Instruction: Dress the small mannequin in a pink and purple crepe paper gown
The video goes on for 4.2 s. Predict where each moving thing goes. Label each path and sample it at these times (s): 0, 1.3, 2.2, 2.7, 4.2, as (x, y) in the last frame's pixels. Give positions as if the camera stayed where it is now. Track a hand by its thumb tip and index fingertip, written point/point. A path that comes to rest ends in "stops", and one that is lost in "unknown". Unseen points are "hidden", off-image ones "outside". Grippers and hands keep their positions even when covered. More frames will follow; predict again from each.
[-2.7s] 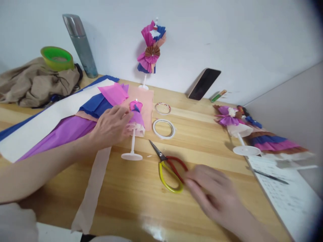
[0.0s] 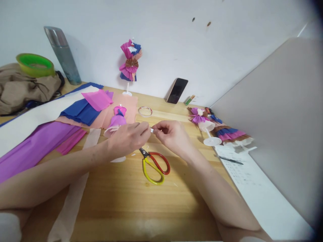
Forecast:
white tape roll: (151, 130) (148, 121) (134, 94) (140, 100) (134, 98)
scissors with red and yellow handles: (151, 161) (151, 161) (166, 133) hidden (162, 143)
left hand: (141, 131)/(143, 136) (139, 122)/(138, 125) (127, 108)/(121, 107) (132, 113)/(127, 114) (125, 111)/(122, 112)
right hand: (155, 131)/(151, 134) (164, 120)/(159, 116) (162, 141)/(156, 133) unknown

